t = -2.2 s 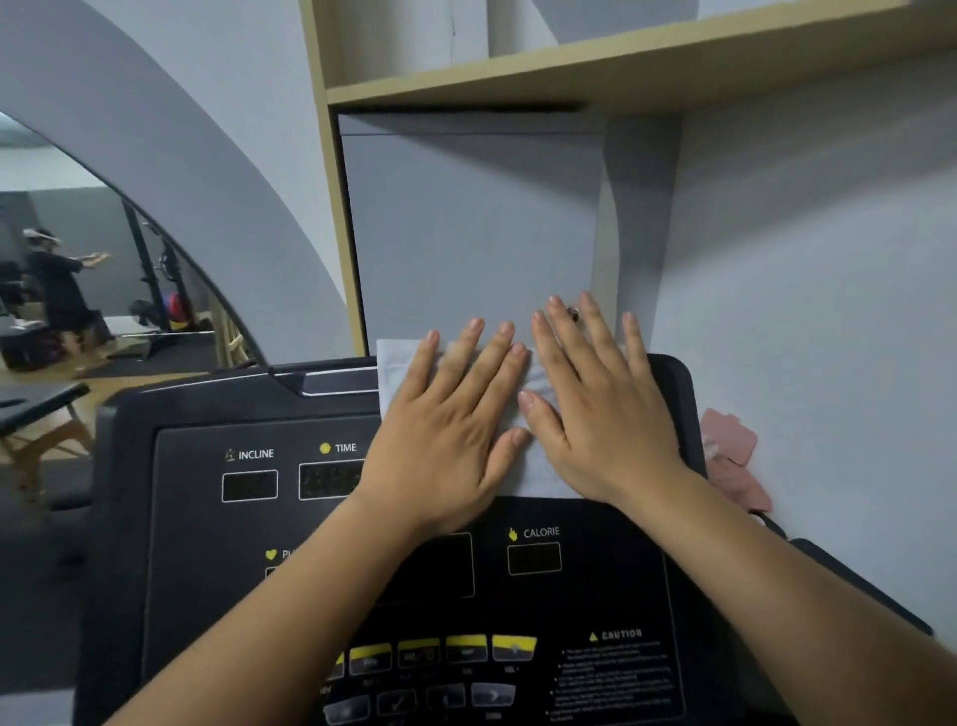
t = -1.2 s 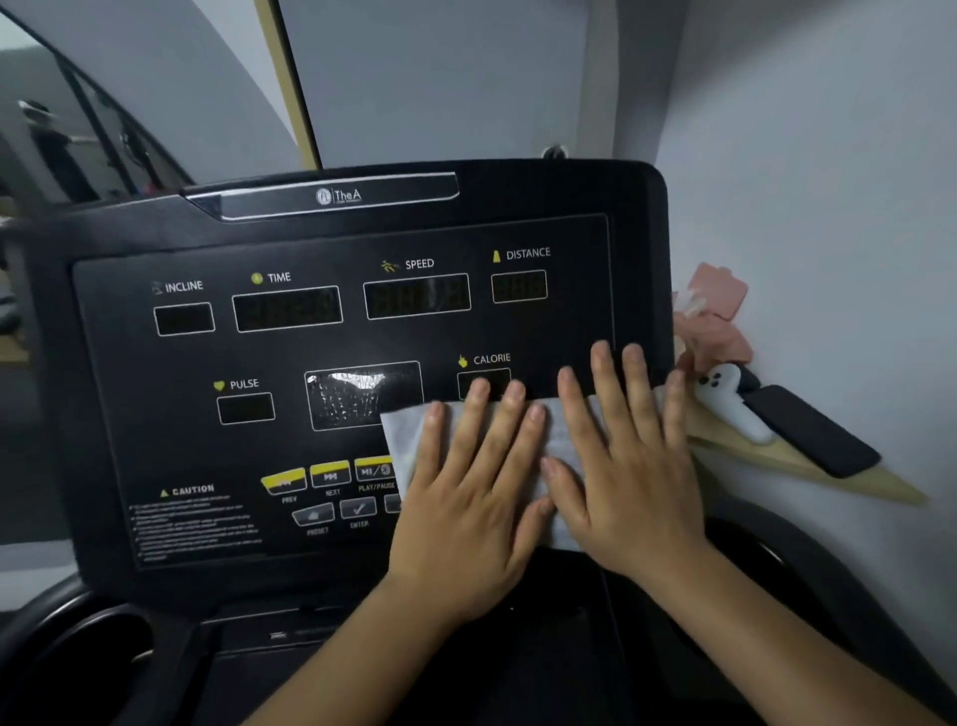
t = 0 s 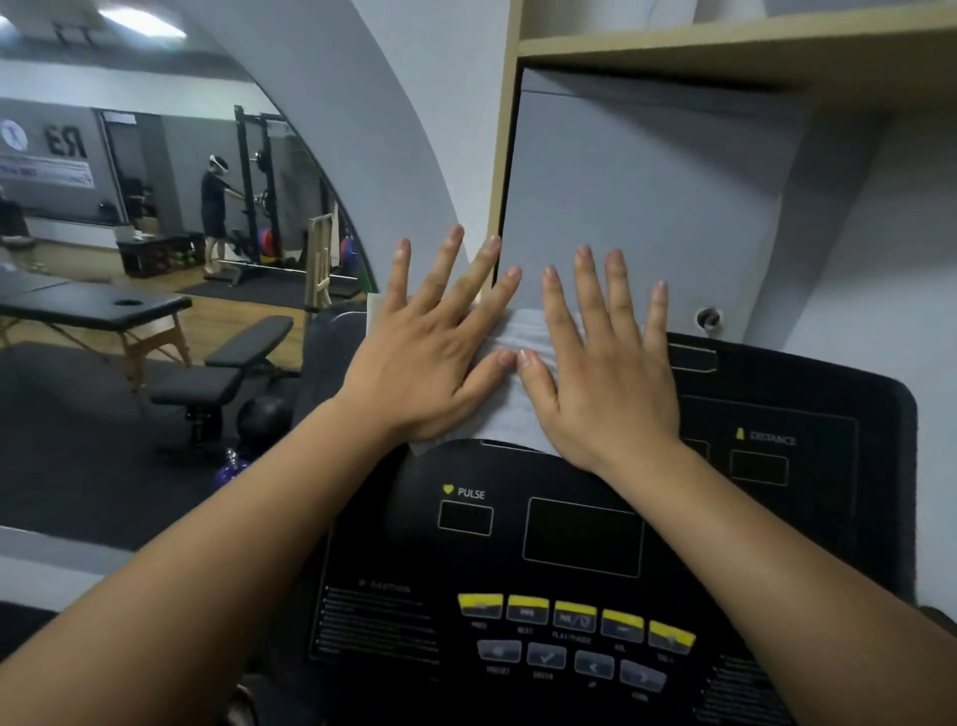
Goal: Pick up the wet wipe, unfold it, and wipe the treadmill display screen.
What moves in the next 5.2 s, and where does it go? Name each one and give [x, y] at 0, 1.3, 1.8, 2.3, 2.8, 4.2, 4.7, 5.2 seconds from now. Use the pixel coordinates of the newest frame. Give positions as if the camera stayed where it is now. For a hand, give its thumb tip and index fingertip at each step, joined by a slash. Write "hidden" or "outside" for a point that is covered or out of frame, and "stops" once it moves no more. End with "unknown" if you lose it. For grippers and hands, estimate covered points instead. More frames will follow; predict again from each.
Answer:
white wet wipe: [501, 377] [372, 555] [423, 642] [452, 645] [605, 679] [358, 504] [450, 582] [529, 693]
left hand: [509, 345]/[510, 262] [355, 545]/[341, 459] [411, 660]/[376, 531] outside/[451, 633] outside/[629, 682] [353, 572]/[382, 524] [408, 700]/[447, 616] outside
right hand: [523, 346]/[557, 262] [369, 546]/[369, 459] [439, 642]/[443, 545] outside/[503, 646] outside/[650, 708] [398, 630]/[386, 539] [506, 718]/[489, 614] outside

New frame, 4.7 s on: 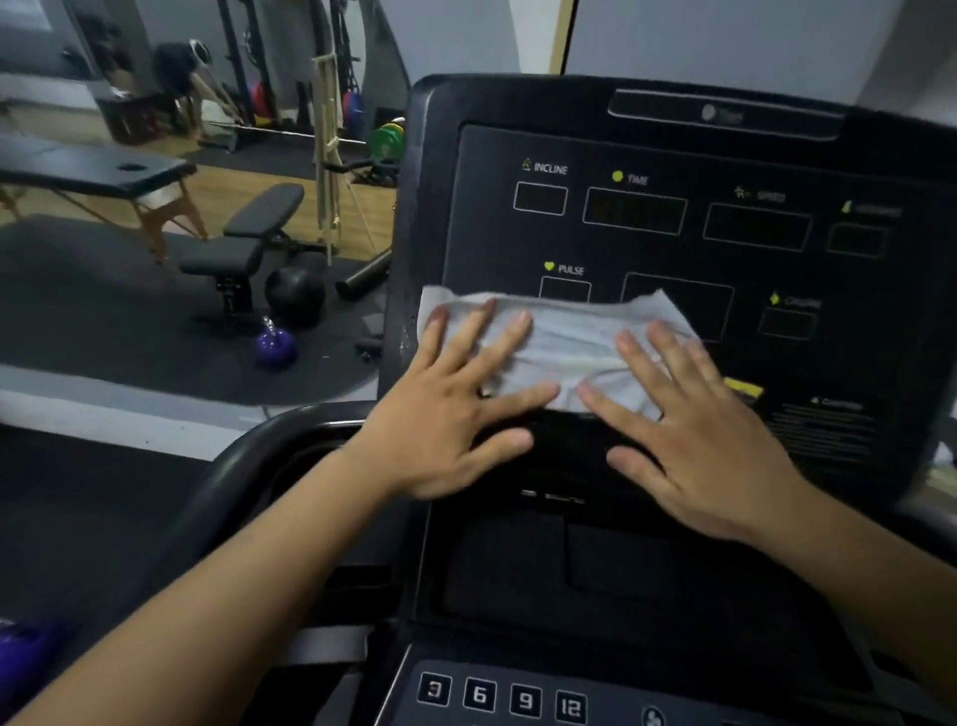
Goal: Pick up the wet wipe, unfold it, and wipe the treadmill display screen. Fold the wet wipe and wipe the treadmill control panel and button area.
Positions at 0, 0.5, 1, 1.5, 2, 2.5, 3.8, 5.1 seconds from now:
white wet wipe: [556, 349] [619, 436] [787, 466] [897, 296] [764, 140] [479, 193] [562, 496] [419, 481]
left hand: [529, 428]/[552, 377] [611, 517]/[616, 460] [784, 557]/[771, 484] [894, 396]/[886, 334] [737, 222]/[743, 159] [484, 286]/[475, 223] [465, 434]/[531, 452] [377, 529]/[404, 500]
right hand: [608, 443]/[586, 378] [693, 536]/[672, 471] [864, 557]/[842, 497] [913, 374]/[951, 308] [797, 238]/[808, 165] [511, 250]/[525, 180] [656, 435]/[633, 425] [516, 470]/[485, 462]

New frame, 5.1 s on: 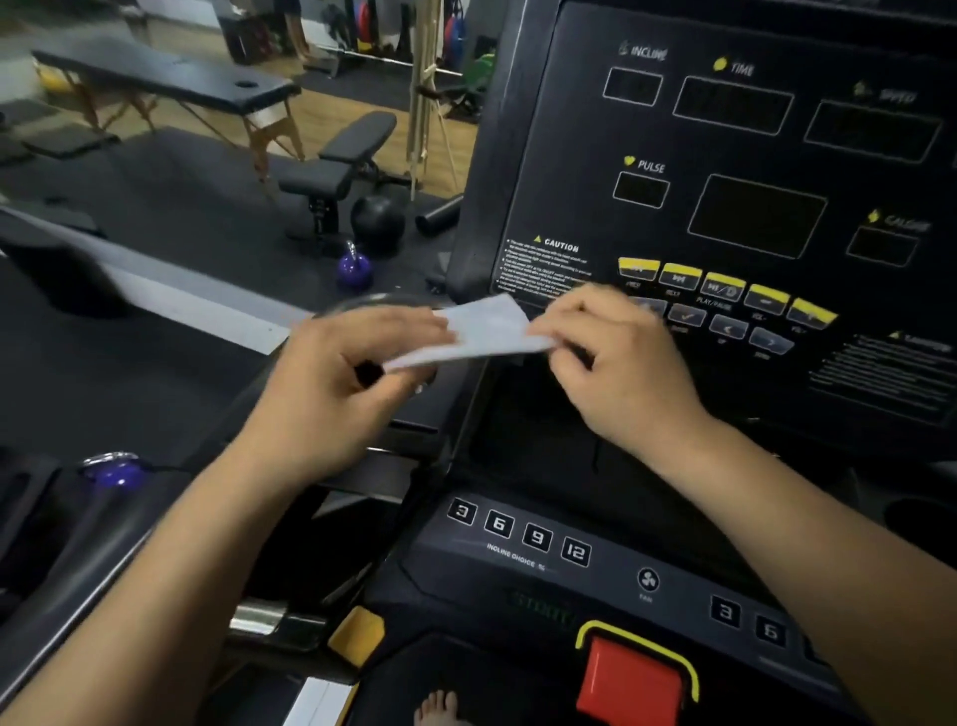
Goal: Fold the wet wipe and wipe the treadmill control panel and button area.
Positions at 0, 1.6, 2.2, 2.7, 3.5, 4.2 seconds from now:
white wet wipe: [471, 332] [471, 409] [509, 433] [531, 421] [527, 411] [522, 416]
left hand: [431, 356]/[457, 336] [502, 439]/[494, 384] [486, 462]/[490, 476] [541, 447]/[531, 440] [512, 409]/[518, 402] [516, 441]/[531, 394]
right hand: [559, 346]/[532, 334] [548, 435]/[528, 404] [538, 452]/[524, 427] [554, 459]/[541, 441] [540, 463]/[537, 458] [541, 465]/[536, 431]

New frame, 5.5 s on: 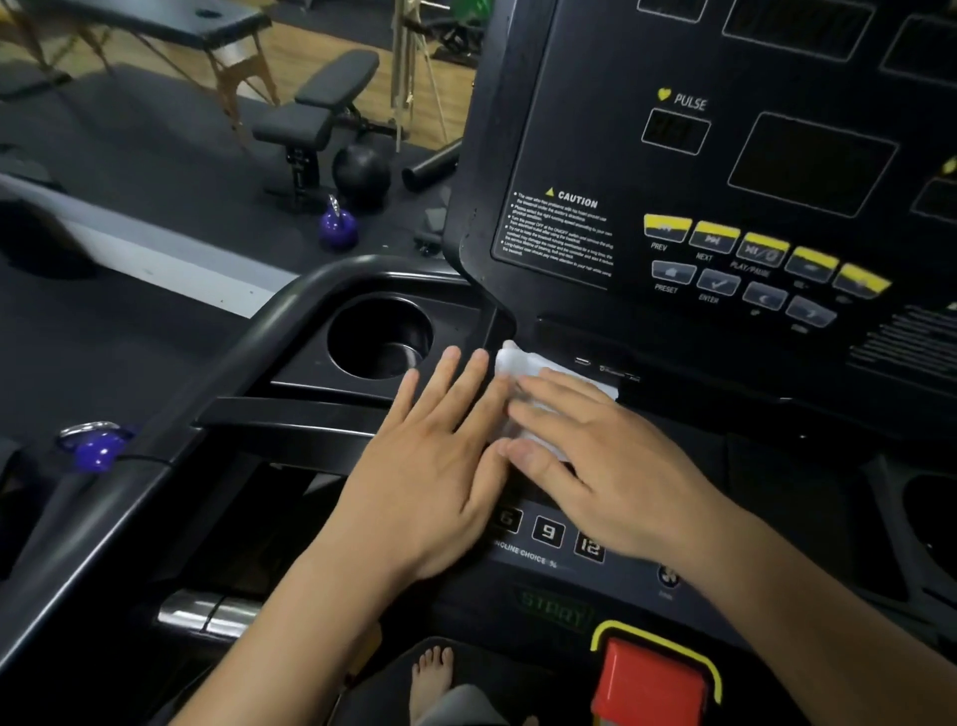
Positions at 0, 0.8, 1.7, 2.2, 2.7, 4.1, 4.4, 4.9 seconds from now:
white wet wipe: [546, 401] [571, 422] [563, 413] [544, 408] [540, 413] [552, 430] [556, 423] [561, 420]
left hand: [504, 432]/[505, 365] [652, 512]/[631, 431] [661, 526]/[643, 436] [608, 502]/[594, 409] [517, 477]/[511, 430] [546, 486]/[525, 446] [554, 560]/[536, 416] [573, 562]/[553, 410]
right hand: [512, 439]/[495, 402] [674, 472]/[633, 419] [829, 449]/[755, 396] [706, 444]/[637, 415] [543, 454]/[520, 418] [536, 520]/[516, 454] [531, 530]/[523, 431] [530, 508]/[523, 436]

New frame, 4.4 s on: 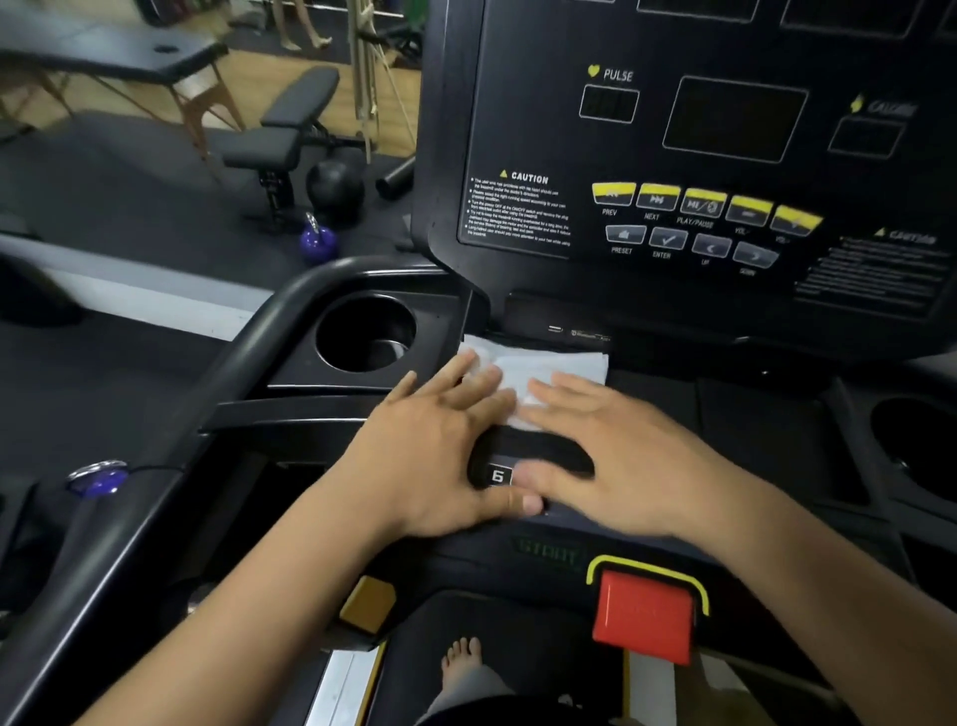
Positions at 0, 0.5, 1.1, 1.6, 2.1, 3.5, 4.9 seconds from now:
white wet wipe: [532, 383] [536, 380] [548, 393] [541, 393] [545, 358] [536, 353] [492, 349]
left hand: [543, 504]/[517, 383] [558, 501]/[531, 375] [566, 489]/[514, 405] [584, 477]/[524, 422] [580, 408]/[557, 371] [544, 400]/[541, 345] [488, 413]/[473, 380]
right hand: [517, 477]/[506, 397] [513, 456]/[506, 402] [550, 463]/[528, 416] [551, 441]/[532, 424] [536, 392]/[532, 412] [521, 391]/[522, 403] [483, 395]/[476, 391]

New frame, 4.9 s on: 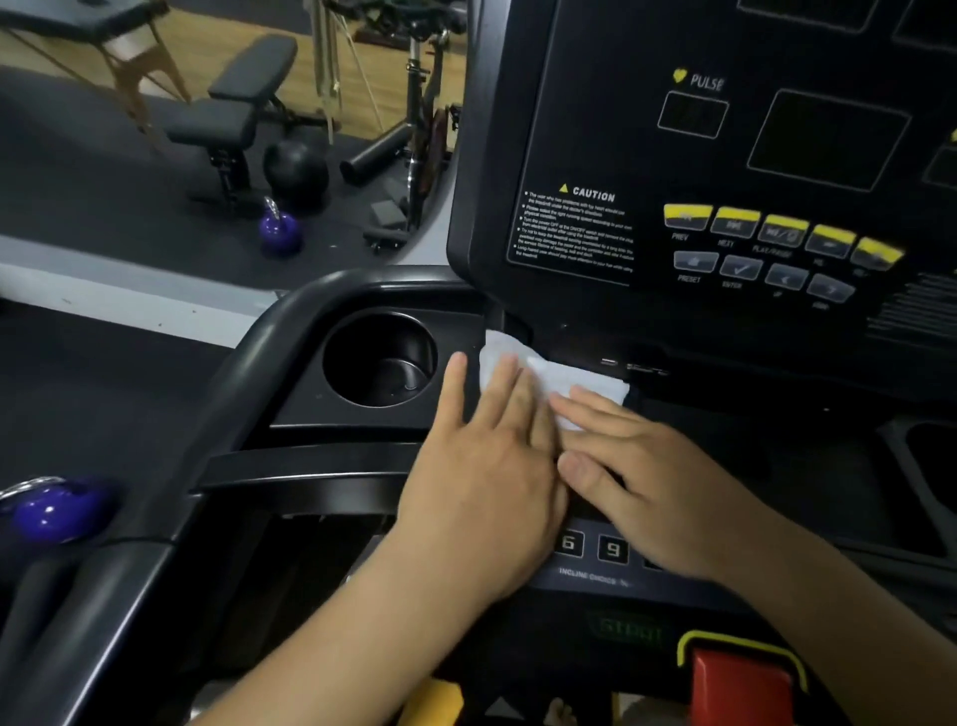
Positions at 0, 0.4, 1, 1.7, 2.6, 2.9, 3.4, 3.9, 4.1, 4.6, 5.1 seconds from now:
white wet wipe: [550, 389] [544, 391] [533, 371] [584, 443] [587, 402] [587, 419] [598, 422] [610, 452] [613, 445] [676, 486] [733, 480]
left hand: [553, 467]/[519, 418] [555, 423]/[535, 393] [554, 419]/[529, 378] [572, 462]/[545, 444] [581, 410]/[525, 432] [551, 430]/[524, 415] [604, 480]/[568, 420] [615, 495]/[589, 440] [619, 502]/[596, 437] [680, 541]/[637, 466] [757, 578]/[689, 477]
right hand: [561, 455]/[526, 434] [563, 438]/[539, 397] [551, 424]/[534, 405] [613, 504]/[568, 464] [594, 464]/[586, 459] [600, 454]/[598, 465] [613, 488]/[582, 466] [646, 513]/[593, 487] [650, 515]/[590, 476] [760, 557]/[676, 485] [795, 564]/[707, 483]

